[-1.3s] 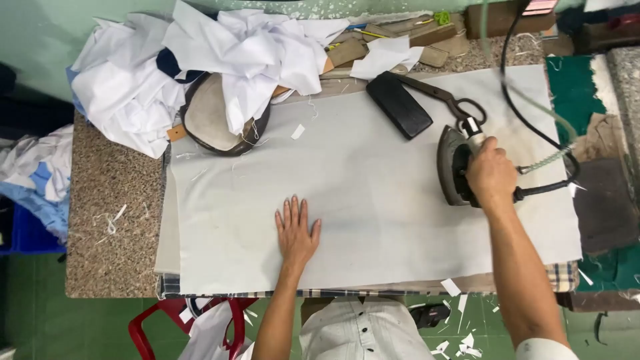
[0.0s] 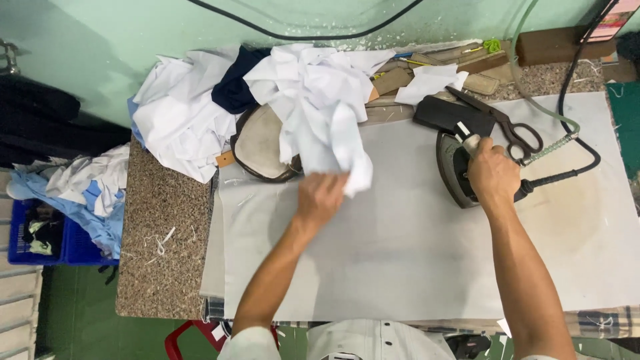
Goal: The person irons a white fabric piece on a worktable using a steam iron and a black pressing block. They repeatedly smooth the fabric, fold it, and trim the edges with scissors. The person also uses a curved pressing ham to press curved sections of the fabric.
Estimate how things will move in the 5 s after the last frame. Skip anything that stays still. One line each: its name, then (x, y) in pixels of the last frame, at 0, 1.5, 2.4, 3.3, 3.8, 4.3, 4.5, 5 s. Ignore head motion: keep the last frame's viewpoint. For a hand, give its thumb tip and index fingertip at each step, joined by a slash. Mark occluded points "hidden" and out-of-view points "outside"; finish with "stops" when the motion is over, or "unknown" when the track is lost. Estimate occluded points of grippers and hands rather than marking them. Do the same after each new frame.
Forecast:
white fabric shirt panel: (330, 145) (404, 309) (351, 243) (312, 234) (346, 234) (344, 239) (343, 244) (347, 289)
left hand: (342, 184)/(346, 177) (308, 262)/(309, 258) (255, 253)/(262, 245) outside (289, 286)/(283, 275) (292, 277)/(290, 280) (290, 293)/(283, 291) outside
right hand: (484, 157)/(487, 153) (510, 297)/(490, 297) (439, 314)/(433, 313) (395, 209)/(364, 205) (386, 262)/(398, 259) (373, 282)/(391, 270) (378, 304)/(402, 283) (388, 259)/(394, 245)

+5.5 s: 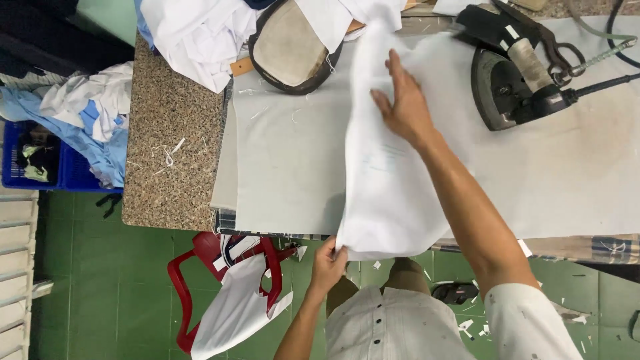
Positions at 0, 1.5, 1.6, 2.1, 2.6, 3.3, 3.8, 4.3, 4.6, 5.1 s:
steam iron: (514, 85) (514, 85) (514, 85) (514, 85) (509, 83) (515, 160) (519, 148) (514, 148) (463, 152) (337, 144)
white fabric shirt panel: (392, 170) (362, 195) (367, 198) stops
black pressing block: (492, 27) (492, 27) (492, 27) (492, 27) (492, 27) (496, 33) (471, 44) (376, 179) (320, 207) (314, 193)
left hand: (346, 248)/(350, 250) (307, 251)/(305, 257) (304, 248)/(302, 254) (364, 199)/(355, 176) (455, 198)/(452, 168) (492, 58)/(499, 21) (464, 70)/(468, 41) (379, 200)/(371, 179) (330, 225)/(314, 208) (321, 208)/(305, 190)
right hand: (375, 93)/(395, 52) (393, 246)/(398, 221) (395, 256)/(400, 232) (487, 145)/(506, 123) (502, 64)/(523, 52) (512, 141)/(528, 151) (519, 127)/(535, 126) (515, 127)/(527, 123) (454, 148)/(456, 125) (318, 148)/(328, 130)

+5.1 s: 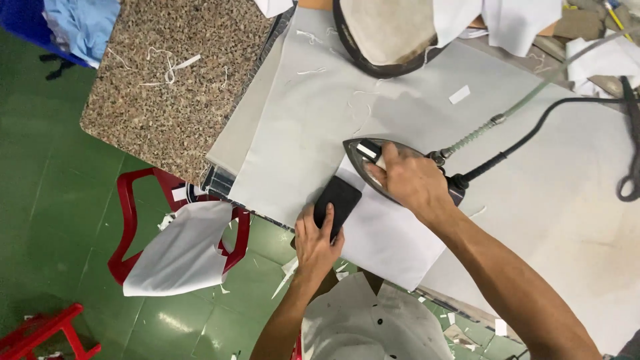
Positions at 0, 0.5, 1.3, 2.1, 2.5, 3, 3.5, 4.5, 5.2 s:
steam iron: (392, 172) (370, 139) (371, 138) (463, 224) (464, 222) (466, 230) (478, 234) (426, 192) (494, 259)
black pressing block: (336, 205) (339, 204) (336, 206) (381, 166) (389, 168) (386, 167) (369, 168) (336, 190) (425, 208)
left hand: (338, 227)/(331, 204) (346, 220)/(331, 201) (347, 223)/(334, 203) (387, 190)/(410, 178) (401, 194)/(418, 180) (398, 193)/(415, 178) (377, 190)/(396, 173) (350, 207)/(340, 186) (431, 233)/(458, 221)
right hand: (371, 169)/(389, 150) (345, 138)/(367, 122) (342, 136)/(359, 124) (464, 203)/(482, 214) (475, 197)/(492, 211) (479, 210)/(497, 224) (476, 226)/(500, 229) (414, 185)/(435, 184) (522, 257)/(536, 267)

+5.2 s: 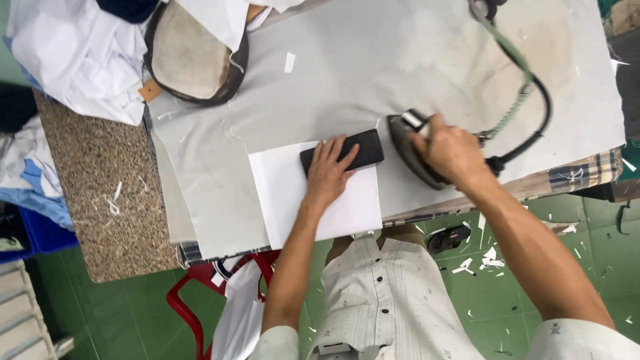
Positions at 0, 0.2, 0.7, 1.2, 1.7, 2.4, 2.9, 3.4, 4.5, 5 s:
steam iron: (425, 150) (468, 126) (483, 128) stops
black pressing block: (343, 154) (351, 147) (349, 121) (338, 69) stops
large dark scissors: (484, 8) (484, 8) (484, 8) outside (364, 51) (226, 212) (226, 212) (223, 212) (410, 187) (402, 86)
left hand: (353, 170)/(359, 146) (364, 162)/(365, 138) (361, 132)/(362, 107) (306, 213)/(283, 204) (254, 163)/(251, 143) (231, 162)/(234, 150) (232, 165)/(234, 151) (214, 136)/(211, 112) (322, 174)/(298, 152) (321, 176)/(299, 152)
right hand: (412, 136)/(435, 133) (464, 104)/(489, 91) (483, 88)/(491, 61) (482, 15)/outside (373, 100)/(373, 93) (232, 233)/(227, 245) (224, 230)/(227, 246) (223, 232)/(226, 243) (420, 213)/(423, 231) (395, 130)/(411, 119)

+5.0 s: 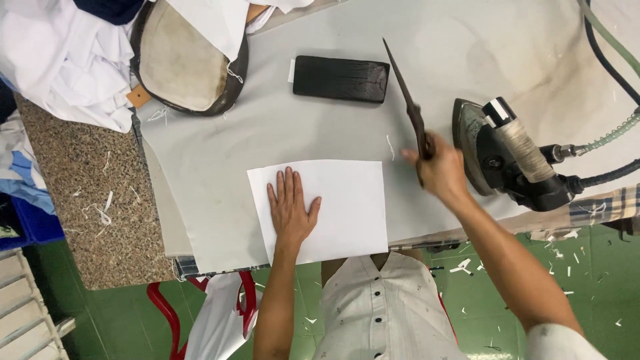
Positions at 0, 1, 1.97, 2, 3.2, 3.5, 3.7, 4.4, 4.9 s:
steam iron: (503, 155) (517, 112) (539, 84) (539, 84) (539, 84) (539, 84) (539, 84) (533, 75) (528, 89)
white fabric shirt panel: (322, 210) (322, 210) (225, 256) (220, 257) (370, 196) (375, 198) (343, 203) (318, 207) (318, 207)
large dark scissors: (413, 108) (403, 41) stops
left hand: (320, 197)/(297, 171) (371, 174)/(362, 153) (134, 319)/(139, 331) (116, 325)/(124, 337) (268, 244)/(239, 234) (271, 243)/(240, 232) (241, 239)/(208, 228) (443, 201)/(416, 166) (321, 198)/(303, 173)
right hand: (402, 156)/(421, 142) (526, 97)/(564, 79) (363, 292)/(360, 280) (369, 293)/(368, 282) (463, 234)/(484, 207) (468, 235)/(486, 209) (423, 253)/(437, 221) (549, 100)/(575, 67) (515, 74)/(534, 62)

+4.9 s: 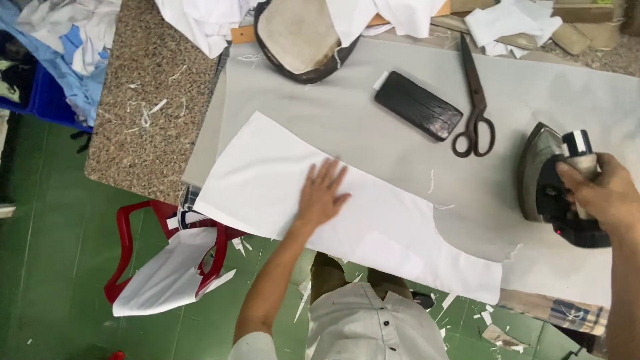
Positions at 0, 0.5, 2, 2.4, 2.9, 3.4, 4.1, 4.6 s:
steam iron: (560, 185) (349, 184) (297, 138) (346, 168) (356, 176) (340, 163) (343, 177) (298, 158)
left hand: (351, 193)/(346, 166) (290, 159)/(287, 133) (330, 214)/(319, 195) (426, 229)/(404, 211) (449, 229)/(424, 212) (401, 225)/(383, 206) (268, 146)/(256, 125) (250, 144)/(239, 125)
right hand: (561, 166)/(577, 164) (326, 188)/(335, 164) (266, 133)/(282, 123) (319, 166)/(333, 158) (329, 177)/(346, 166) (310, 161)/(330, 152) (317, 185)/(331, 166) (268, 162)/(283, 146)

